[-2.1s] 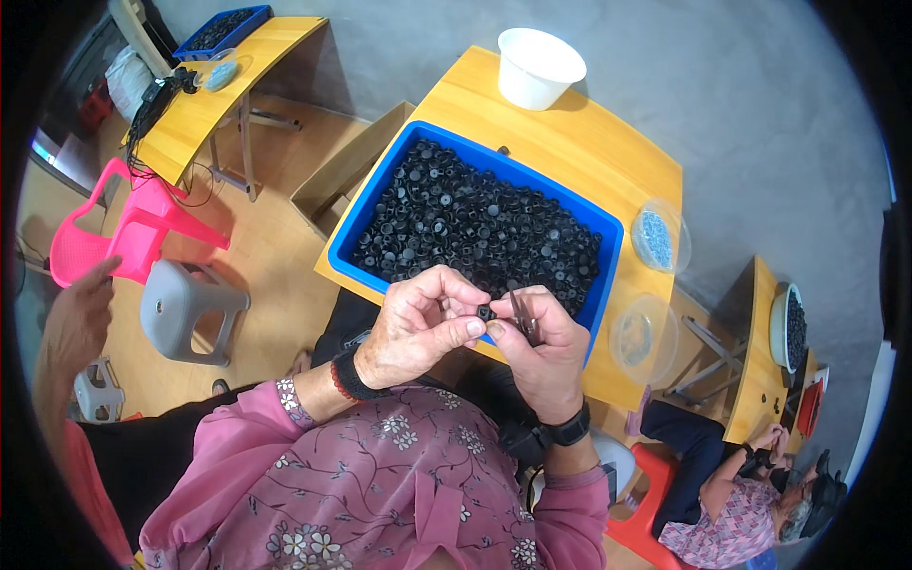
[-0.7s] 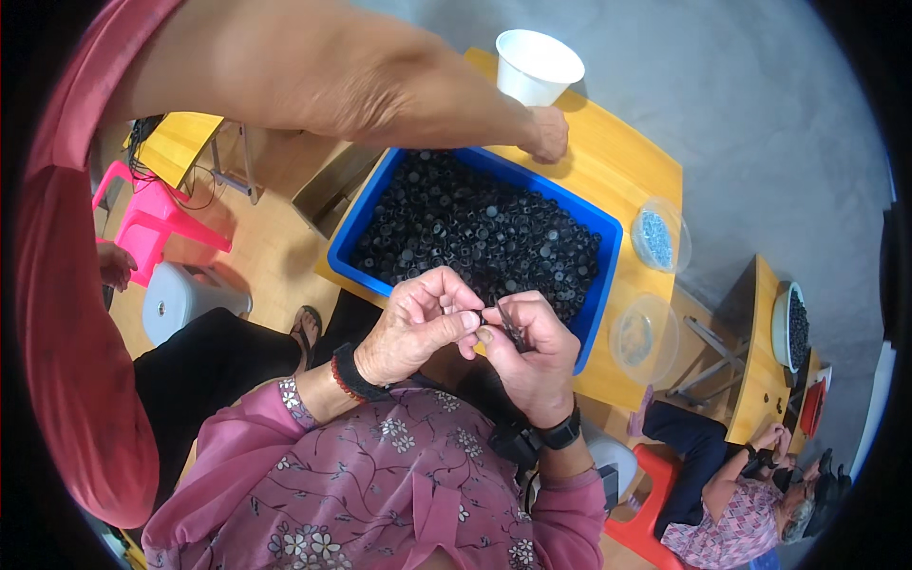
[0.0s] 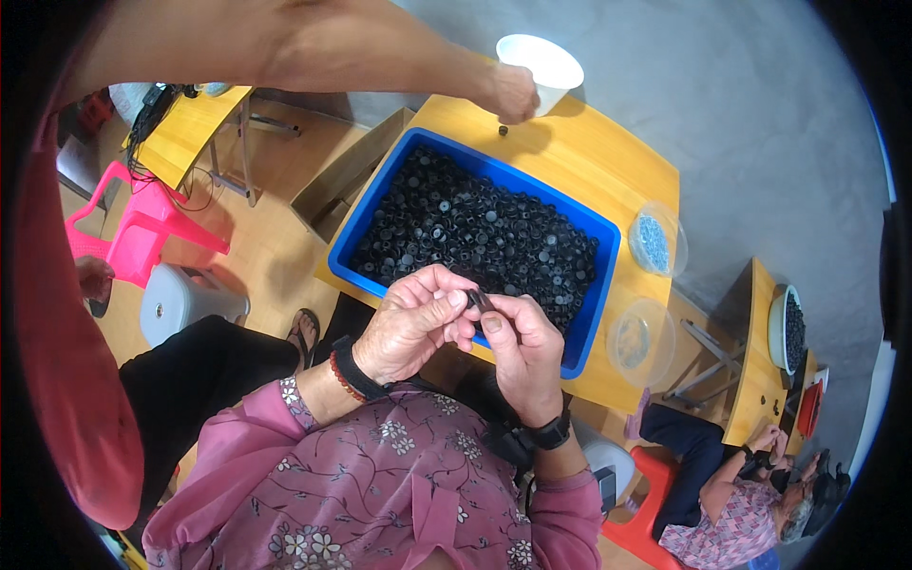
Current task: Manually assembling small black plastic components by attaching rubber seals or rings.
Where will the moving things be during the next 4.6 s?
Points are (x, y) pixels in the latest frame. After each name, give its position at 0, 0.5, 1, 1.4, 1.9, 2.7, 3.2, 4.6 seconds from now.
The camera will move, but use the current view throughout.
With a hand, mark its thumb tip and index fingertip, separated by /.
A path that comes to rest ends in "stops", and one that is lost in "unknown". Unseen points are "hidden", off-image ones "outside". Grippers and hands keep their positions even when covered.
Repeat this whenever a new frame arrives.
left hand: (454, 292)/(468, 287) (461, 302)/(459, 295) (475, 299)/(465, 297) (463, 295)/(461, 297) (453, 296)/(458, 309) (462, 285)/(461, 291) (450, 278)/(450, 283) (470, 296)/(466, 291)

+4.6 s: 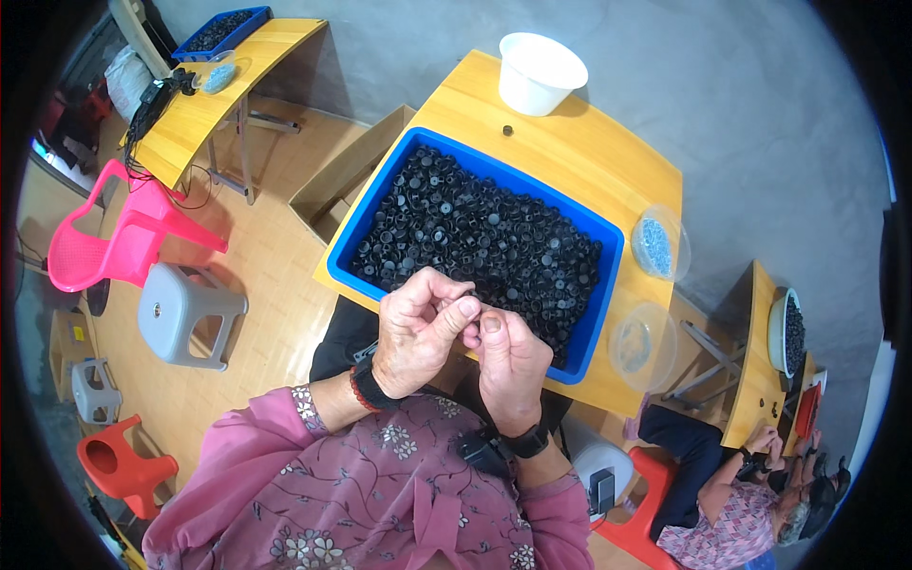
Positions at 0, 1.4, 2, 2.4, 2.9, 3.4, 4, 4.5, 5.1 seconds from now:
left hand: (473, 303)/(469, 297) (442, 272)/(458, 308) (446, 276)/(456, 314) (451, 277)/(454, 320) (443, 278)/(453, 321) (445, 274)/(455, 317) (447, 276)/(453, 318) (444, 279)/(454, 319) (440, 280)/(452, 318)
right hand: (485, 316)/(471, 310) (471, 331)/(491, 298) (470, 333)/(485, 301) (474, 332)/(489, 298) (471, 328)/(476, 303) (475, 327)/(483, 303) (475, 328)/(482, 303) (475, 323)/(478, 304) (470, 319)/(474, 304)

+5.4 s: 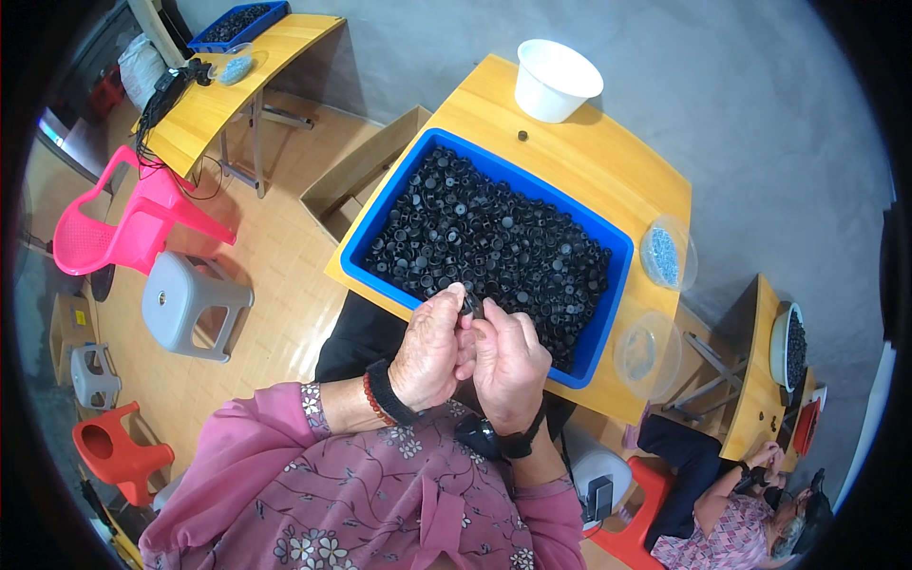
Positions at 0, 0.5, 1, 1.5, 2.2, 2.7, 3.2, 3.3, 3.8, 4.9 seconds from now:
left hand: (453, 282)/(461, 320) (455, 283)/(463, 314) (462, 277)/(464, 295) (468, 303)/(476, 312) (466, 295)/(471, 308) (456, 288)/(477, 323) (463, 291)/(472, 333) (462, 290)/(474, 332) (468, 289)/(475, 325) (447, 242)/(446, 245)
right hand: (480, 324)/(488, 305) (480, 317)/(474, 310) (482, 317)/(496, 297) (478, 324)/(495, 305) (485, 313)/(478, 312) (490, 326)/(496, 312) (490, 325)/(486, 315) (492, 324)/(484, 317) (493, 323)/(480, 314) (576, 382)/(586, 359)

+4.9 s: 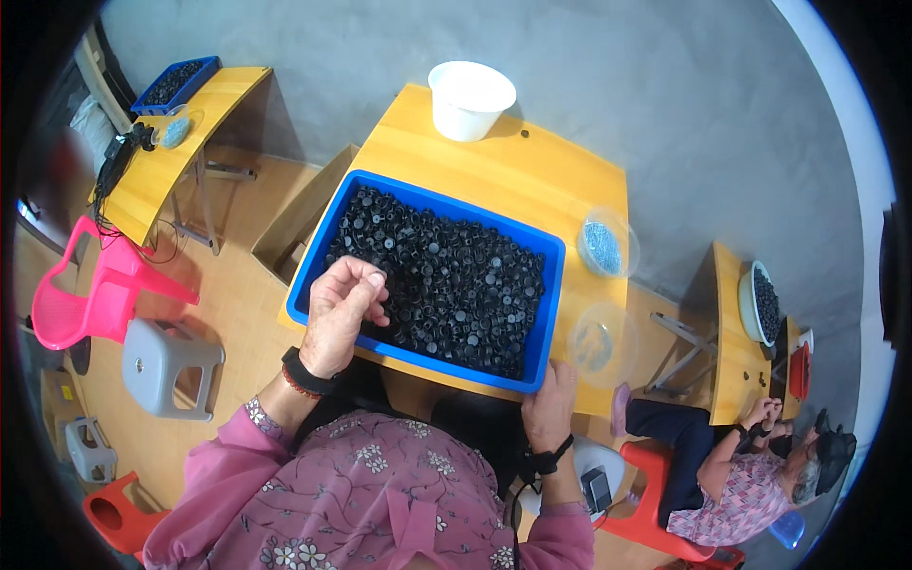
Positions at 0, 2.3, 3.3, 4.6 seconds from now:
small black plastic cap: (524, 134) (396, 277) (418, 338) (413, 342)
left hand: (376, 277)/(377, 280) (360, 293)/(372, 288) (394, 332)/(405, 335) (394, 333)/(402, 344)
right hand: (535, 384)/(540, 361) (406, 272)/(397, 244) (428, 351)/(427, 330) (427, 351)/(421, 331)

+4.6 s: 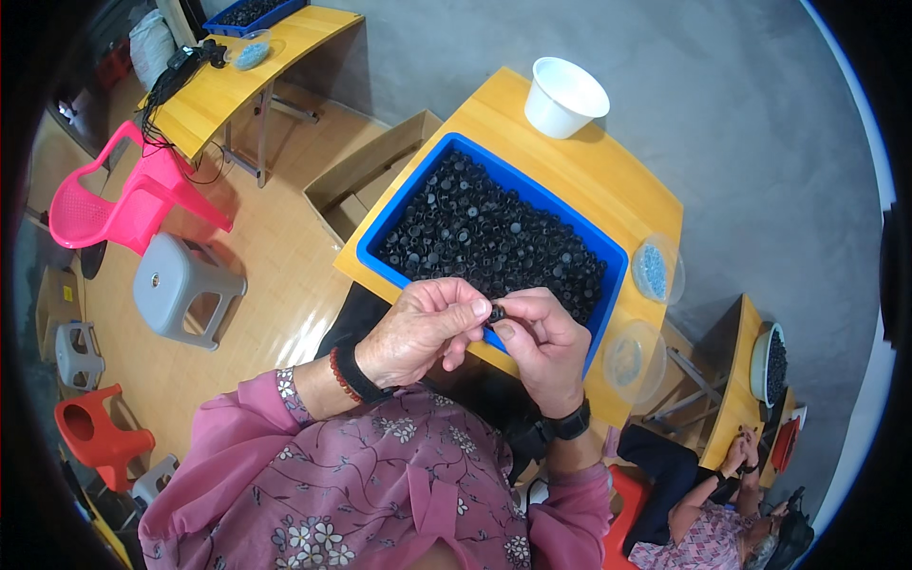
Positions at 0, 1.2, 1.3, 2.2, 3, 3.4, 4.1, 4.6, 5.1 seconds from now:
small black plastic cap: hidden (458, 265) (457, 265) (490, 309) (500, 323) (493, 323) (488, 321) (490, 330) hidden
small black plastic cap: (496, 313) (560, 180) stops
left hand: (480, 300)/(481, 314) (438, 262)/(456, 258) (438, 260)/(456, 256) (481, 310)/(486, 293) (496, 312)/(497, 313) (487, 308)/(486, 315) (485, 299)/(478, 315) (488, 316)/(480, 323) (499, 336)/(488, 335)
right hand: (501, 326)/(501, 305) (562, 183)/(563, 180) (563, 182)/(563, 179) (497, 323)/(501, 303) (495, 335)/(507, 322) (489, 335)/(501, 320) (486, 332)/(499, 322) (493, 330)/(496, 327) (503, 349)/(506, 337)

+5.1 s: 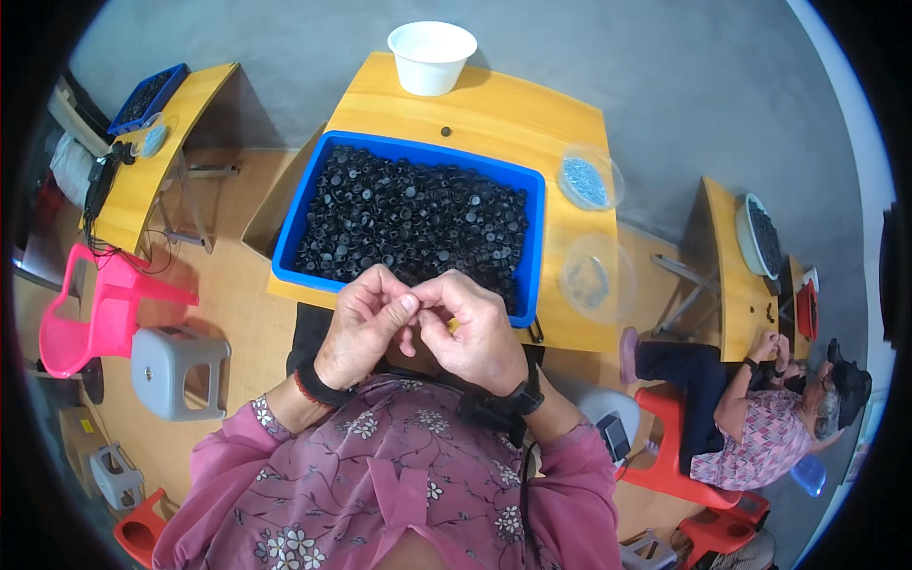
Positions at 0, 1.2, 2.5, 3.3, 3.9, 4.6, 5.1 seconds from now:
small black plastic cap: hidden (403, 265) (410, 282) (408, 282) stops
small dark metal snips: (536, 331) (555, 344) (423, 288) (419, 292) (410, 289) stops
left hand: (412, 298)/(406, 302) (388, 260)/(396, 261) (391, 276)/(400, 280) (398, 282)/(400, 286) (389, 285)/(385, 289) (378, 273)/(390, 290) (398, 288)/(400, 295)
right hand: (424, 310)/(419, 297) (555, 365)/(553, 349) (427, 305)/(429, 273) (423, 307)/(425, 269) (417, 304)/(409, 280) (416, 307)/(413, 271) (416, 308)/(411, 271)

